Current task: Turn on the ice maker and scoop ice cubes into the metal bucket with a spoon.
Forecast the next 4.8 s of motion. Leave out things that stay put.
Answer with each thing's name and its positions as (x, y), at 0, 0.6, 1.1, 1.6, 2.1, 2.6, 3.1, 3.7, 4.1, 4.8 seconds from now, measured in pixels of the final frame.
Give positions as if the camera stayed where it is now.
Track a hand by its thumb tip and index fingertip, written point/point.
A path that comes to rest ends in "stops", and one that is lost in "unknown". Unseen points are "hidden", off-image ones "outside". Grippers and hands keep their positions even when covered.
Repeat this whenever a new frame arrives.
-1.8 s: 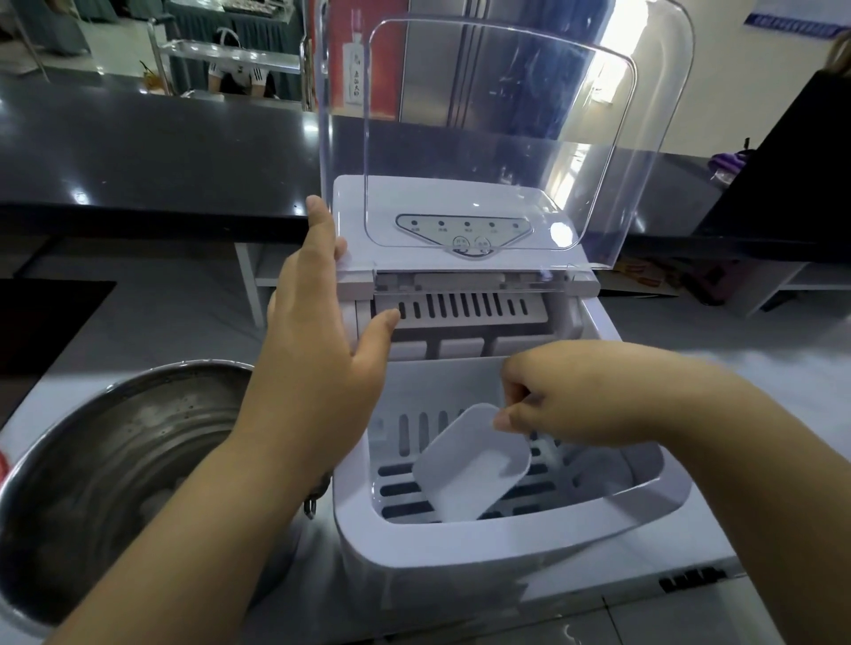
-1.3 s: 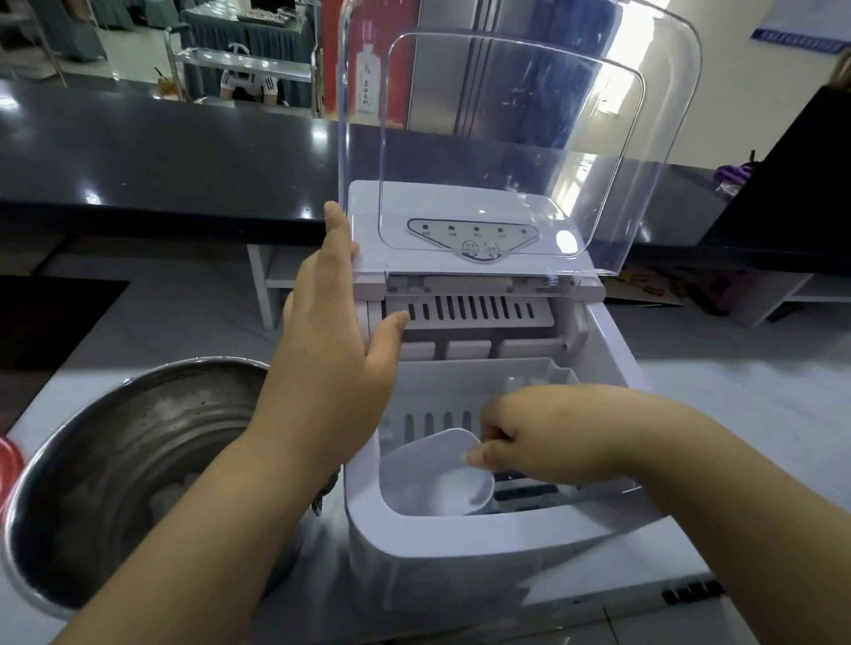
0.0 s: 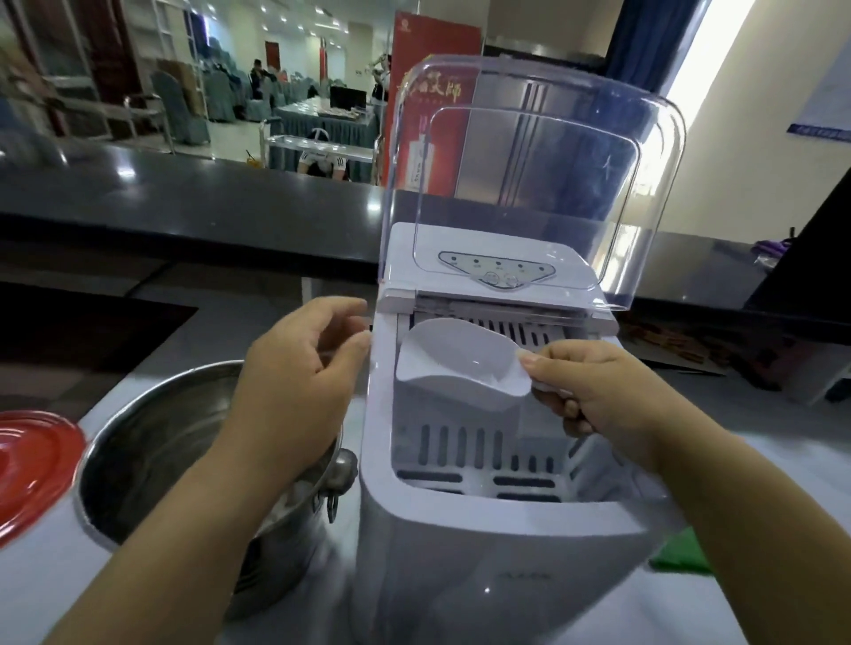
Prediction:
white plastic ice scoop: (472, 364) (361, 333) (300, 357) (230, 414) (188, 509) (168, 512) (188, 503) stops
clear ice maker lid: (525, 189) (525, 189) (525, 189) (525, 189) (525, 189) (525, 189) (525, 189) (525, 189) (525, 189) (555, 188)
left hand: (372, 334)/(385, 312) (230, 386)/(237, 370) (158, 386)/(154, 354) (139, 419)/(159, 414) (70, 424)/(82, 439) (50, 401)/(74, 406) (56, 333)/(68, 324) (321, 246)/(328, 244) (441, 128)/(406, 69) (461, 138)/(404, 70)
right hand: (513, 356)/(533, 390) (411, 338)/(407, 356) (331, 346)/(325, 340) (244, 371)/(254, 389) (192, 464)/(198, 472) (178, 452)/(175, 439) (141, 360)/(156, 362) (465, 245)/(471, 271) (654, 166)/(699, 138) (711, 163)/(744, 127)

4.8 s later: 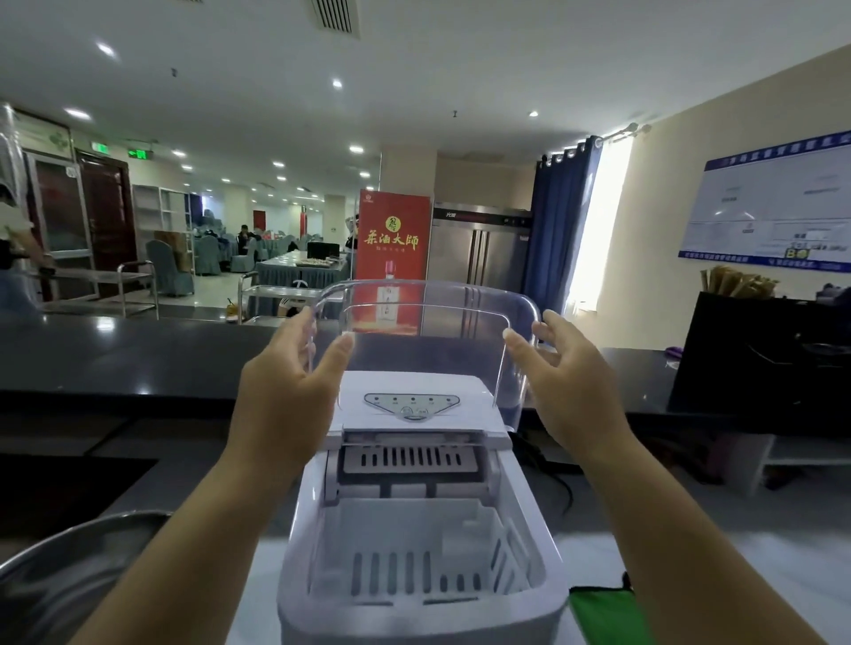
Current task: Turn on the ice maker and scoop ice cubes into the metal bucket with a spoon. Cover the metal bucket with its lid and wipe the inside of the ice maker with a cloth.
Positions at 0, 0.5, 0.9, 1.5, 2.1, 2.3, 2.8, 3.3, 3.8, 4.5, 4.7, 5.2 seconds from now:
clear ice maker lid: (425, 348) (430, 447) (422, 520) (430, 498) stops
left hand: (346, 332)/(313, 292) (300, 456)/(303, 468) (336, 558)/(312, 504) (298, 565)/(297, 535) (95, 519)/(99, 501) outside outside outside outside outside outside outside
right hand: (510, 330)/(537, 303) (587, 478)/(556, 441) (563, 560)/(549, 506) (534, 524)/(530, 528) (269, 479)/(271, 491) (123, 490)/(131, 499) outside outside outside outside outside outside

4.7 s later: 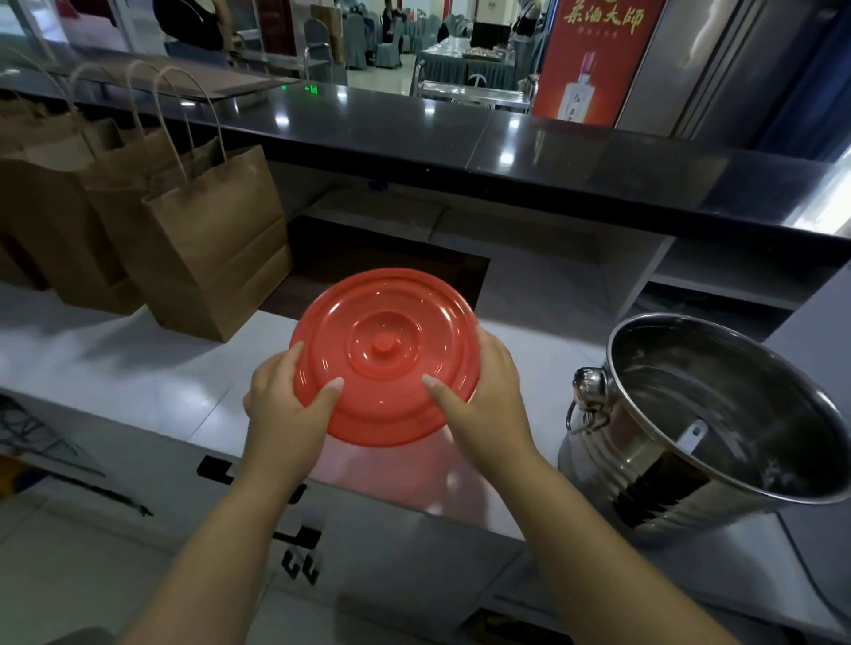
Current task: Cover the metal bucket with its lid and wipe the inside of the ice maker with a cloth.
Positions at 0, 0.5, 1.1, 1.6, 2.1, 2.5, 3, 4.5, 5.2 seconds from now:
round red bucket lid: (386, 352) (475, 271) (699, 346) (687, 384) (685, 383) (640, 366) (613, 357) (547, 314) (547, 314)
left hand: (337, 378)/(301, 339) (410, 297)/(361, 238) (659, 352)/(610, 290) (660, 376)/(614, 325) (659, 376)/(647, 346) (603, 358)/(595, 326) (584, 340)/(529, 307) outside outside
right hand: (424, 376)/(466, 320) (543, 304)/(604, 241) (820, 362)/outside (808, 399)/(830, 390) (807, 402)/(839, 380) (755, 383)/(787, 360) (728, 365)/(749, 346) outside outside

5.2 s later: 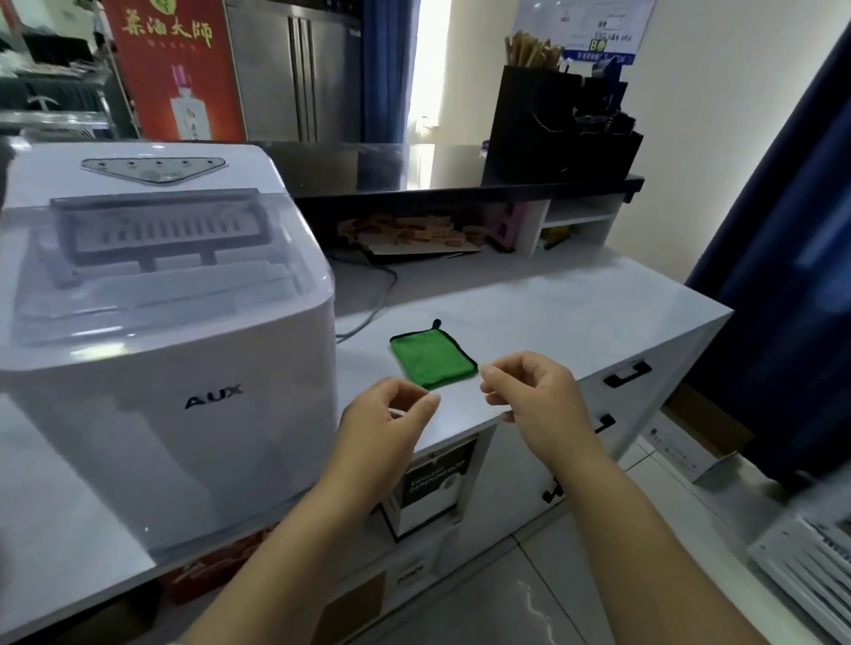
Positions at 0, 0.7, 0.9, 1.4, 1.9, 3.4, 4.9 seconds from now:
clear ice maker lid: (162, 266) (162, 266) (162, 266) (162, 266) (162, 266) (162, 266) (132, 211)
green cloth with black trim: (432, 356) (432, 356) (432, 356) (437, 349) (449, 327) (456, 298) (308, 266)
left hand: (435, 392)/(434, 399) (439, 360)/(420, 357) (428, 367)/(398, 368) (419, 367)/(415, 362) (441, 305)/(441, 293) (455, 259)/(454, 249) (88, 242)/outside
right hand: (483, 364)/(485, 378) (485, 337)/(489, 347) (475, 342)/(478, 351) (455, 346)/(459, 345) (447, 346)/(429, 298) (444, 274)/(444, 274) (311, 226)/(296, 226)

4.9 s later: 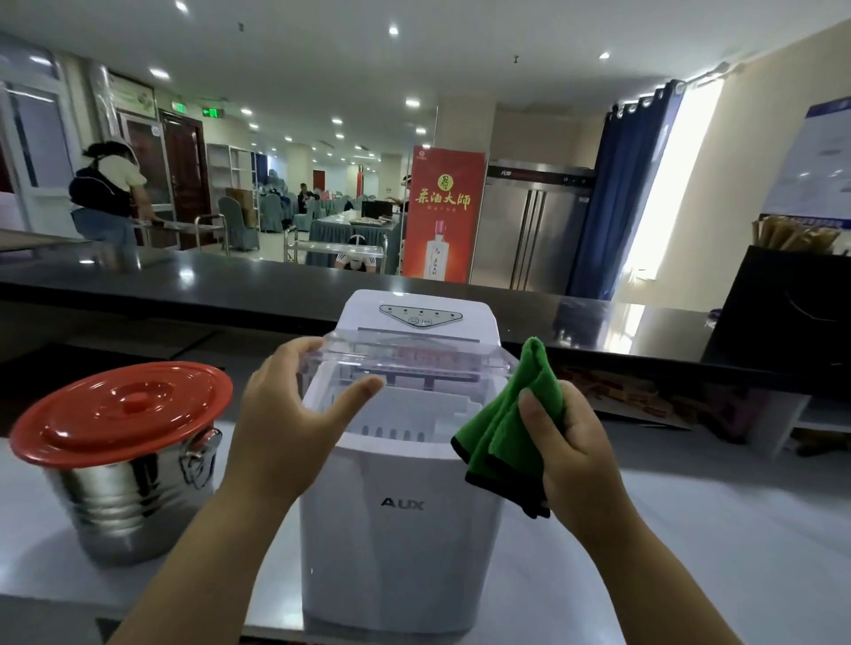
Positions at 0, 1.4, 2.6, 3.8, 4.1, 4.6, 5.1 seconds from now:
clear ice maker lid: (406, 356) (427, 266) (420, 262) stops
green cloth with black trim: (512, 432) (479, 314) (386, 368) (375, 369) (401, 367) (454, 374) (433, 376)
left hand: (386, 383)/(326, 335) (370, 325)/(334, 274) (343, 347)/(339, 284) stops
right hand: (523, 401)/(511, 396) (479, 290)/(483, 279) (418, 395)/(403, 378) (391, 382)/(365, 347) (423, 388)/(405, 354) (460, 401)/(459, 381) (446, 392)/(442, 370)

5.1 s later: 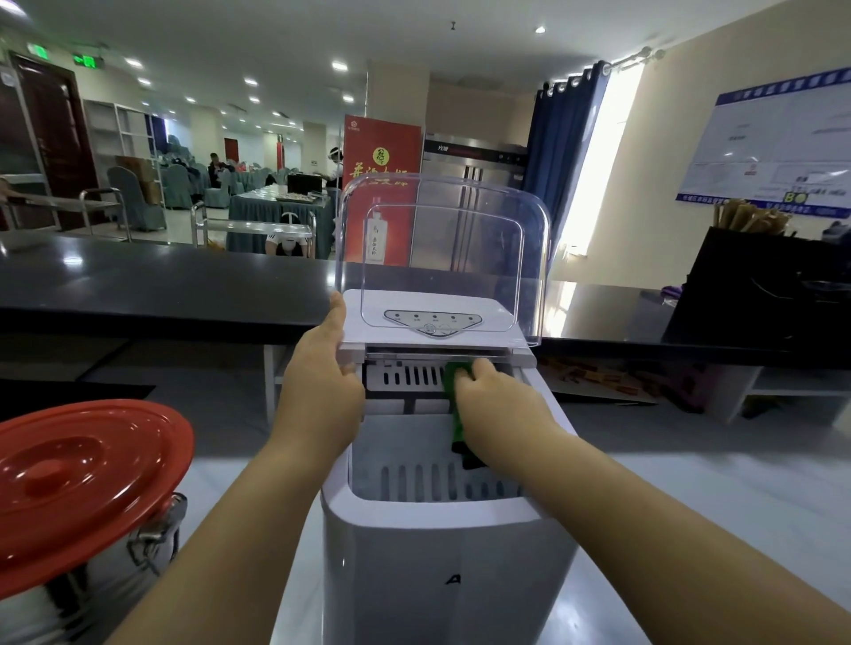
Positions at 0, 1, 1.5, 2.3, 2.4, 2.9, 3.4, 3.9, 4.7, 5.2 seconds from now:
green cloth with black trim: (456, 392) (389, 452) (373, 434) (403, 459) (404, 458) (438, 461) (488, 477) (463, 484) (378, 491) (444, 492)
right hand: (480, 413)/(467, 384) (403, 451)/(362, 437) (403, 451)/(369, 436) (431, 453)/(384, 450) (433, 452)/(384, 449) (461, 448)/(424, 458) (484, 455)/(477, 451) (471, 463)/(440, 480) (401, 484)/(366, 489) (468, 487)/(429, 498)

